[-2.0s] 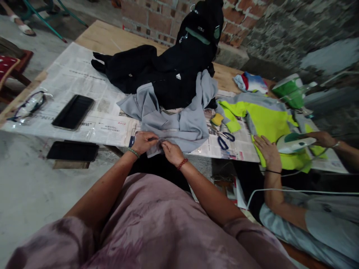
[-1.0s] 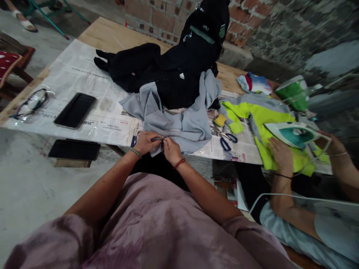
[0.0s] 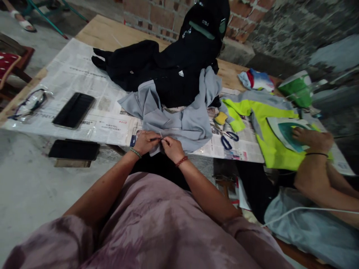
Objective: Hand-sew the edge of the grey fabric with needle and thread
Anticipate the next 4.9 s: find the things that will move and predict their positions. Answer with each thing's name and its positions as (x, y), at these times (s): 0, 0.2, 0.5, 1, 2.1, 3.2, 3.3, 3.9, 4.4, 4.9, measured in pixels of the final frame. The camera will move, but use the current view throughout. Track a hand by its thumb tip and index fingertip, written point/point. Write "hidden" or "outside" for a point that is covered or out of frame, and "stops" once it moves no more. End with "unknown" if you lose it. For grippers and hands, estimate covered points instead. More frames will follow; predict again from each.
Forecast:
sewing needle with thread: (161, 136) (175, 130) (162, 132) (161, 134) (173, 129) (228, 85) (247, 74) (276, 70) (175, 128) (178, 127)
right hand: (163, 141)/(161, 144) (177, 133)/(174, 132) (164, 131)/(164, 135) (163, 135)/(163, 135) (176, 125)/(177, 125) (230, 83)/(230, 83) (246, 76)/(246, 75) (282, 69)/(283, 65) (177, 127)/(173, 127) (179, 129)/(176, 127)

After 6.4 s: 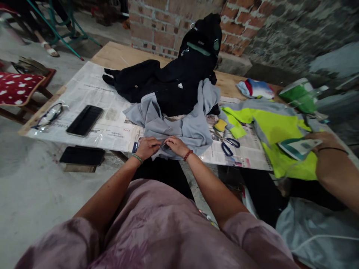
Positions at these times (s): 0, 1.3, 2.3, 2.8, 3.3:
sewing needle with thread: (164, 142) (162, 137) (170, 134) (160, 144) (161, 146)
right hand: (167, 142)/(163, 145) (162, 137)/(163, 140) (171, 137)/(169, 134) (161, 147)/(160, 146) (163, 146)/(163, 149)

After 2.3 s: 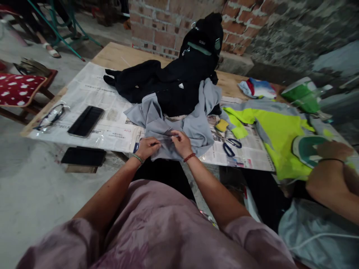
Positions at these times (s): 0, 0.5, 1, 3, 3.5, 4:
sewing needle with thread: (171, 134) (161, 145) (162, 146) (153, 139) (213, 92) (249, 68)
right hand: (172, 137)/(170, 134) (162, 148)/(160, 147) (163, 147)/(163, 150) (155, 136)/(154, 138) (214, 95)/(208, 95) (248, 72)/(240, 75)

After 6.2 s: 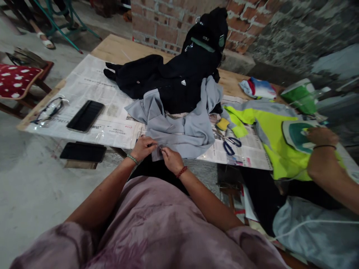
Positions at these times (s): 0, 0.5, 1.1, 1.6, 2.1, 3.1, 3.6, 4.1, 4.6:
sewing needle with thread: (161, 148) (161, 148) (159, 144) (160, 147) (159, 147) (163, 137) (162, 139) (163, 139) (170, 134)
right hand: (163, 152)/(160, 151) (163, 151)/(161, 151) (160, 147)/(158, 146) (161, 148)/(159, 150) (158, 149)/(157, 152) (163, 137)/(162, 141) (161, 138)/(160, 140) (164, 137)/(164, 137) (171, 131)/(171, 132)

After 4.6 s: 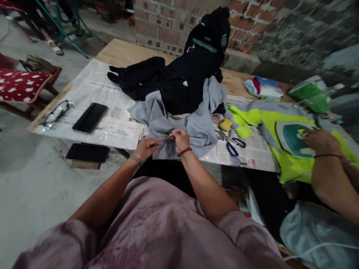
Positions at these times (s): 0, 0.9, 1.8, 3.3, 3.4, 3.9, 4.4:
sewing needle with thread: (171, 134) (174, 118) (242, 83) (163, 151) (165, 151) (164, 139) (163, 142)
right hand: (172, 132)/(172, 133) (176, 119)/(177, 117) (244, 82)/(250, 77) (165, 154)/(162, 156) (166, 152)/(163, 153) (166, 141)/(163, 141) (166, 142)/(162, 144)

